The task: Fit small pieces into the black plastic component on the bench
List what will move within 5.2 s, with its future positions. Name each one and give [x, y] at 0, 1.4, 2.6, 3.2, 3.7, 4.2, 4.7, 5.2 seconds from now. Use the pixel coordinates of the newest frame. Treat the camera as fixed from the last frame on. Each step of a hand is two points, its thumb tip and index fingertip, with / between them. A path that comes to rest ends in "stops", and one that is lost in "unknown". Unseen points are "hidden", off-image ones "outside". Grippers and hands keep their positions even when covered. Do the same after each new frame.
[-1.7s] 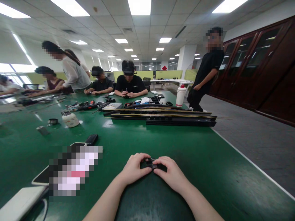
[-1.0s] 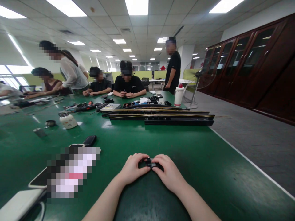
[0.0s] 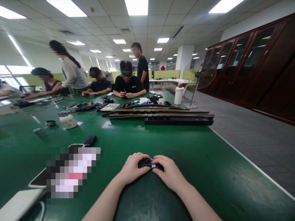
right hand: [154, 170]/[151, 164] [156, 168]/[152, 158] [155, 166]/[151, 159] [155, 167]/[151, 160] [155, 167]/[151, 160] [156, 166]/[152, 158] stops

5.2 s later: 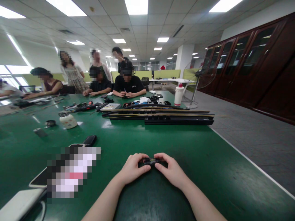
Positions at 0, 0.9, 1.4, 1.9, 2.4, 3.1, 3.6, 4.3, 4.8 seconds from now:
small gray wheel piece: [152, 160] [152, 163] [153, 161] [158, 155] [161, 153] [163, 151] stops
right hand: [156, 164]/[154, 157] [154, 168]/[152, 163] [155, 166]/[153, 161] [158, 158]/[157, 154] [162, 153]/[162, 150] [165, 150]/[163, 147] stops

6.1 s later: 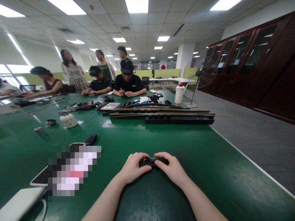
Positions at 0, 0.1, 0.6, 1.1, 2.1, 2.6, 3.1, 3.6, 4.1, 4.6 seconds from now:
right hand: [156, 162]/[154, 156] [155, 165]/[152, 160] [155, 167]/[151, 162] [157, 166]/[154, 154] [156, 164]/[153, 156] stops

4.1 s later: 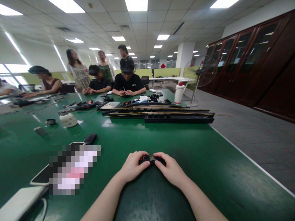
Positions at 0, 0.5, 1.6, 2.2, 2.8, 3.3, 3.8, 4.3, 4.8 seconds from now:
small gray wheel piece: [152, 158] hidden [152, 158] [153, 163] [153, 163] [154, 157] [161, 150] [164, 148] [168, 145]
left hand: [149, 163]/[149, 156] [149, 163]/[149, 156] [149, 163]/[149, 156] [149, 169]/[148, 155] [149, 169]/[150, 155] [148, 167]/[150, 156] stops

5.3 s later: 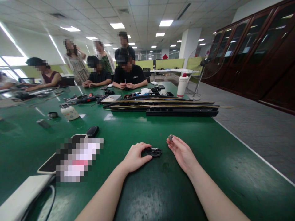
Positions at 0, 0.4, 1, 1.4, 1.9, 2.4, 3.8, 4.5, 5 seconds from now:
small gray wheel piece: [171, 138] [171, 137] [165, 140] [155, 149] stops
left hand: [151, 157]/[152, 147] [152, 157]/[152, 147] [151, 157]/[153, 147] [151, 157]/[152, 147] [151, 156]/[152, 147] [150, 154]/[152, 146] [149, 151]/[152, 145] [149, 152]/[151, 144] [152, 157]/[152, 145]
right hand: [172, 138]/[171, 136] [172, 138]/[171, 137] [166, 142]/[165, 139] [158, 153]/[155, 148] [158, 158]/[154, 146] [158, 155]/[155, 145] [158, 153]/[156, 144] [159, 151]/[158, 143] [159, 152]/[159, 143]

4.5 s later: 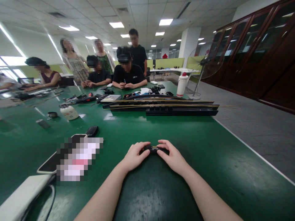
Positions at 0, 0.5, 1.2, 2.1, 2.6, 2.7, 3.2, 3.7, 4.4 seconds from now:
small gray wheel piece: [154, 148] [155, 149] [154, 149] [154, 150] [155, 152] [155, 152] [156, 149] [161, 144] [165, 140]
left hand: [149, 151]/[150, 144] [152, 156]/[151, 145] [151, 152]/[152, 149] [151, 155]/[151, 149] [152, 158]/[151, 147] stops
right hand: [159, 151]/[158, 142] [159, 151]/[158, 143] [158, 152]/[157, 144] [157, 156]/[155, 147] [157, 157]/[154, 152] [157, 157]/[154, 151] [158, 151]/[157, 146] [161, 147]/[162, 143] [166, 142]/[165, 138]

